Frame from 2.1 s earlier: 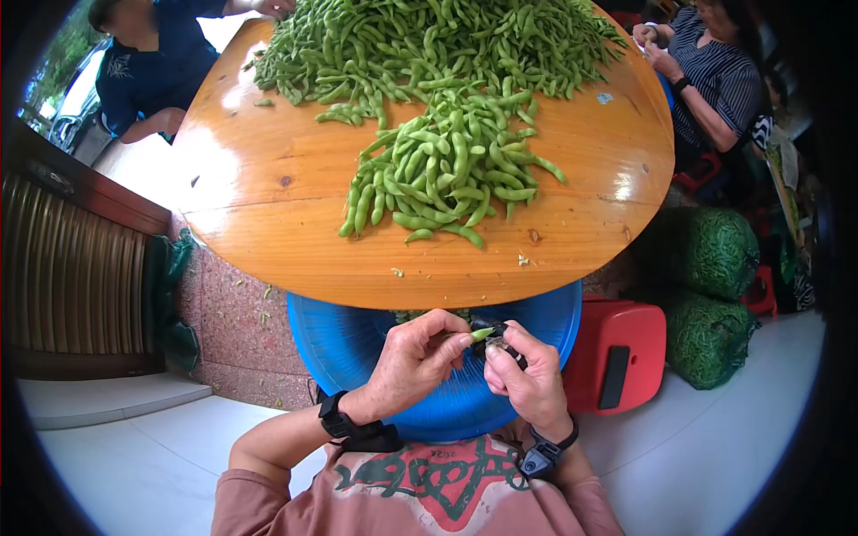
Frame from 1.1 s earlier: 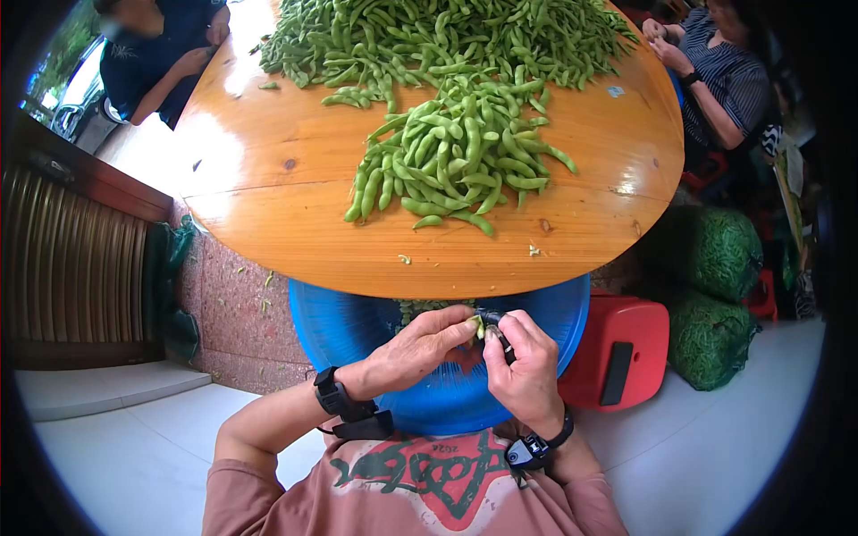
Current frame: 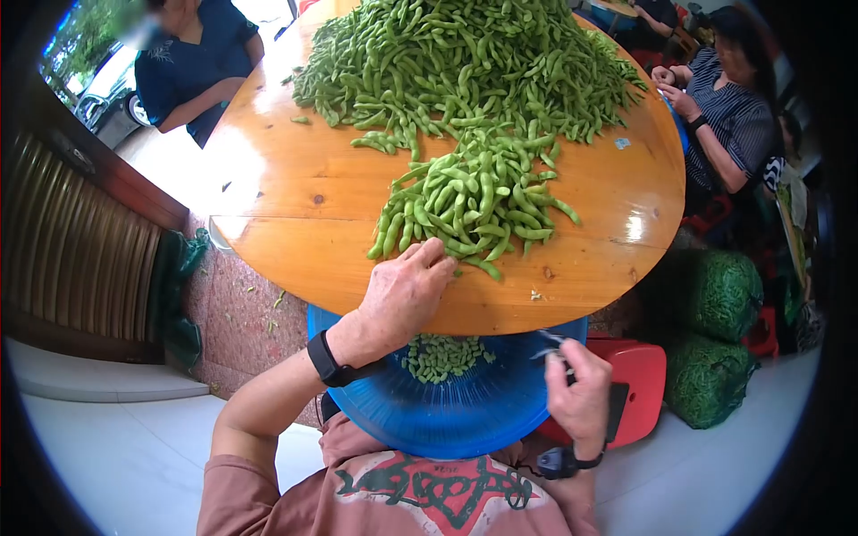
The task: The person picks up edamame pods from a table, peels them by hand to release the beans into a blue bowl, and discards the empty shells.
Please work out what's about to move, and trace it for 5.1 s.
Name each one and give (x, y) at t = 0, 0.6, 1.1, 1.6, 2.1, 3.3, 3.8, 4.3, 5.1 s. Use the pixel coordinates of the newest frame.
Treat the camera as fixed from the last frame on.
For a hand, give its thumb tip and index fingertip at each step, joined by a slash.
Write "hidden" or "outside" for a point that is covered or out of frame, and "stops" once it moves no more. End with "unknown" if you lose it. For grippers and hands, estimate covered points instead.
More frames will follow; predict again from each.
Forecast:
short green edamame pod: (440, 264) (486, 354) (483, 369) (470, 374) (474, 367) (600, 364) hidden hidden hidden
green edamame pod: (481, 265) (481, 265) (481, 265) (481, 265) (481, 265) (487, 264) (490, 339) (488, 362) (488, 356)
left hand: (443, 282)/(448, 270) (476, 355)/(474, 363) (477, 360)/(473, 373) (457, 382)/(454, 376) (466, 369)/(464, 373) (471, 280)/(489, 265) (488, 353)/(487, 351) (476, 365)/(466, 358) (486, 364)/(504, 355)
right hand: (554, 357)/(559, 360) (499, 364)/(493, 369) (495, 372)/(497, 371) (487, 378)/(492, 366) (492, 378)/(500, 363) (611, 360)/(614, 359) (507, 357)/(494, 347) (500, 361)/(490, 362) (496, 371)/(500, 365)

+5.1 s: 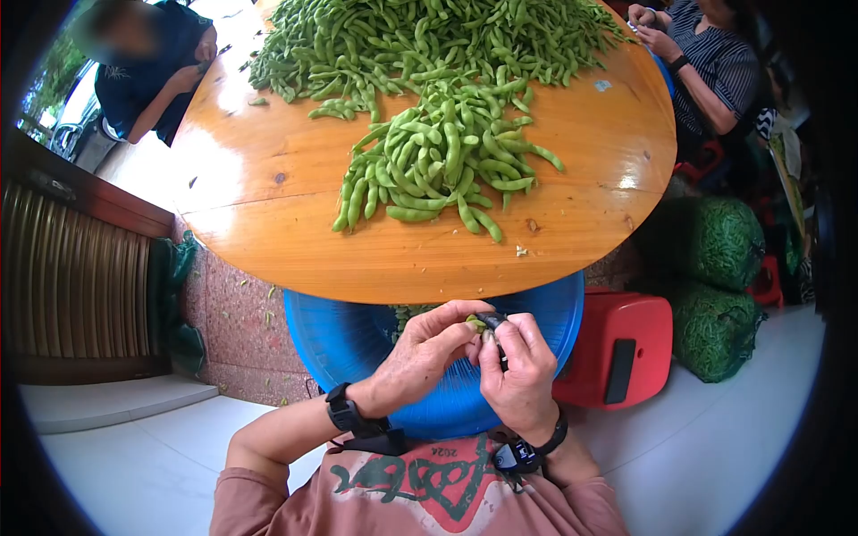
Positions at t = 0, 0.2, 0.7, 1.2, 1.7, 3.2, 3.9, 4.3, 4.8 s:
green edamame pod: (476, 323) (464, 324) (475, 334) (595, 344) hidden hidden hidden hidden hidden
green edamame pod: (488, 224) (488, 224) (488, 224) (488, 224) (493, 291) (472, 337) (460, 342) (475, 341) (588, 380)
left hand: (473, 333)/(493, 321) (462, 332)/(482, 315) (466, 335)/(473, 349) (456, 302)/(484, 271) (475, 307)/(471, 295) (456, 327)/(478, 326) (461, 330)/(486, 329) (465, 329)/(479, 331) (467, 331)/(480, 312)
right hand: (486, 339)/(488, 332) (476, 339)/(478, 329) (486, 340)/(488, 346) (631, 343)/(630, 322) (521, 322)/(517, 324) (480, 351)/(491, 331) (467, 350)/(463, 333) (497, 344)/(502, 320) (601, 364)/(606, 341)

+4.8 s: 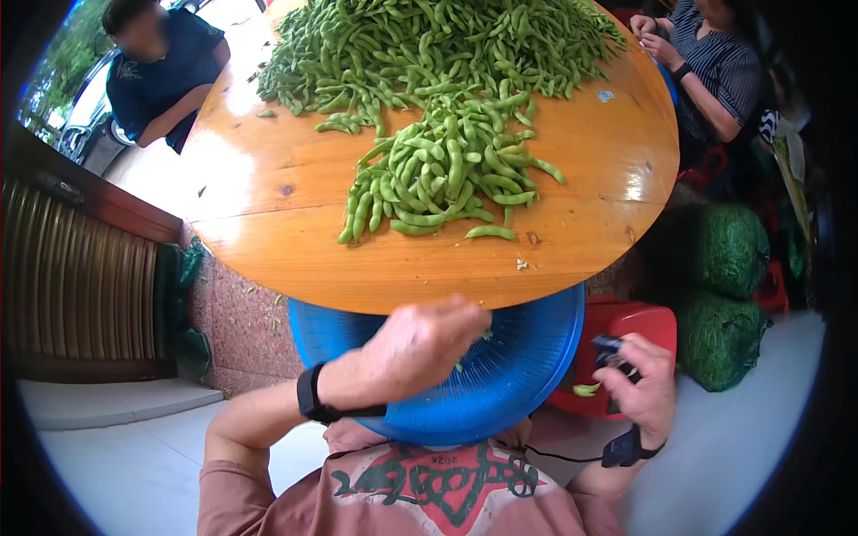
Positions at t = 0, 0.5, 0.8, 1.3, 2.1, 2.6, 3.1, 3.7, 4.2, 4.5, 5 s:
green edamame pod: (489, 232) (521, 281) (475, 319) (461, 354) (451, 354) (461, 365) (467, 350) (475, 355) (462, 347) (455, 351) (572, 359)
left hand: (467, 341)/(479, 324) (495, 284)/(502, 274) (460, 325)/(458, 325) (461, 354)/(466, 356) (454, 352)/(468, 343) (463, 370)/(465, 363) (469, 362)/(468, 362) (477, 368)/(468, 361) (468, 350)/(467, 371) (461, 356)/(465, 362) (451, 384)/(450, 380)
right hand: (599, 374)/(604, 352) (540, 312)/(526, 299) (490, 332)/(476, 330) (475, 364)/(473, 362) (482, 371)/(495, 369) (483, 371)/(494, 360) (490, 360)/(483, 363) (490, 362)/(491, 354) (482, 358)/(482, 351) (480, 357)/(480, 349) (597, 362)/(591, 357)

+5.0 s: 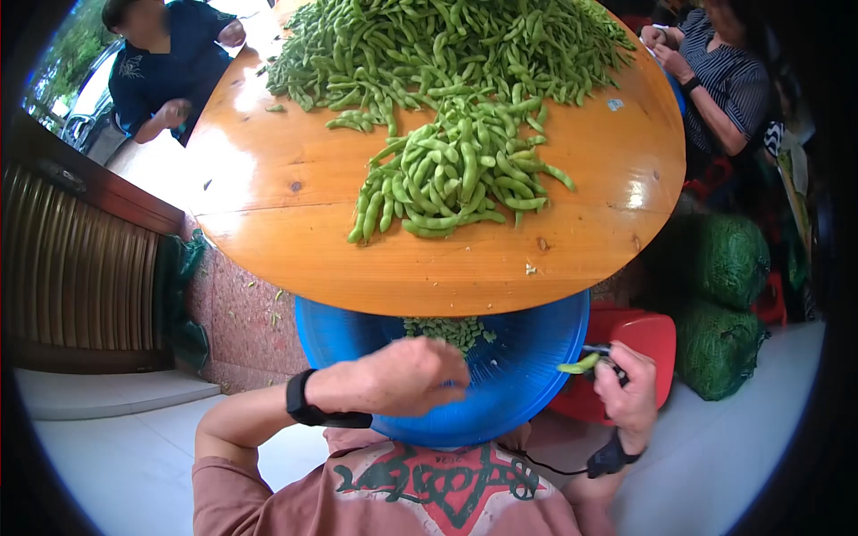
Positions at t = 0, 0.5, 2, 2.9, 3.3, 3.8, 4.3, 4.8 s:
green edamame pod: (426, 230) (416, 222) (479, 354) (485, 346) (474, 351) hidden hidden hidden
green edamame pod: hidden hidden (420, 233) (420, 233) (420, 233) (424, 230) (479, 326) (486, 335)
left hand: (457, 386)/(456, 383) (421, 234)/(422, 222) (478, 354)/(485, 343) (477, 345)/(482, 351) (475, 350)/(480, 363) (407, 242)/(410, 231) (463, 339)/(459, 341) (470, 349)/(464, 344)
right hand: (601, 368)/(595, 363) (539, 319)/(534, 310) (491, 370)/(495, 366) (496, 355)/(497, 361) (492, 357)/(495, 355) (640, 347)/(637, 322) (490, 340)/(483, 342) (495, 349)/(482, 344)

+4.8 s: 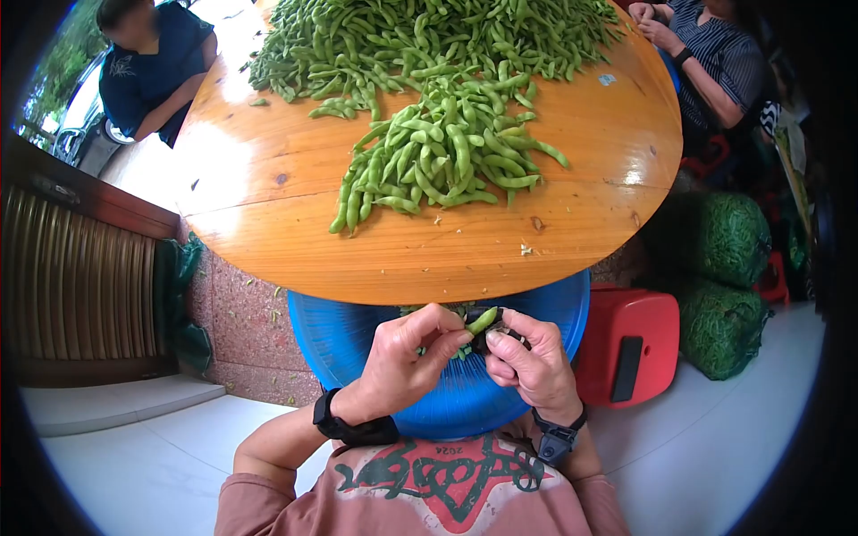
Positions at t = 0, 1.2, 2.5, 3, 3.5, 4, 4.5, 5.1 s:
green edamame pod: (481, 322) (468, 340) (474, 322) (488, 319) (481, 319) (478, 323) stops
left hand: (465, 337)/(458, 332) (461, 343)/(476, 323) (471, 324)/(490, 316) (480, 319)/(486, 330) (484, 329)/(489, 336) (480, 334)/(483, 337) (475, 325)/(482, 337) (476, 332)/(476, 348)
right hand: (492, 336)/(478, 331) (483, 348)/(485, 344) (480, 341)/(482, 333) (499, 331)/(500, 342) (494, 328)/(495, 340) stops

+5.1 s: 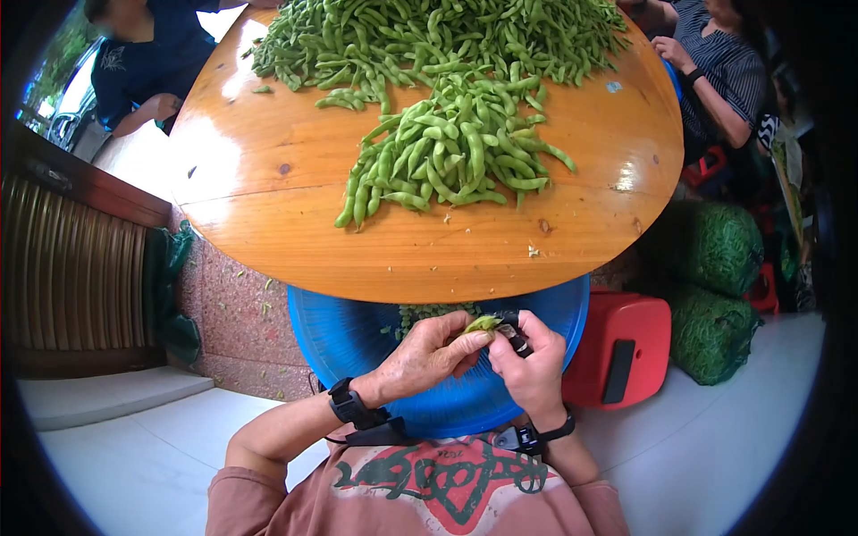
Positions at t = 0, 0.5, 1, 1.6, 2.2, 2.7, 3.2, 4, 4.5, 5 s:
green edamame pod: (481, 324) (487, 323) (551, 336) hidden hidden hidden hidden hidden hidden hidden
green edamame pod: (406, 200) (406, 200) (406, 200) (422, 214) (485, 301) (489, 337) (478, 345) (479, 332) (504, 339) (509, 331)
left hand: (482, 332)/(480, 348) (475, 322)/(485, 339) (470, 354)/(476, 348) (412, 224)/(414, 208) (464, 307)/(457, 308) (475, 328)/(479, 346) (476, 351)/(475, 340) (465, 339)/(494, 319) (481, 333)/(496, 333) (485, 345)/(489, 343)
right hand: (487, 337)/(495, 338) (493, 328)/(496, 331) (562, 336)/(560, 337) (572, 321)/(567, 312) (492, 321)/(480, 324) (500, 345)/(495, 350) (495, 350)/(496, 343) (493, 338)/(496, 331) (528, 344)/(528, 333) (497, 344)/(516, 331)

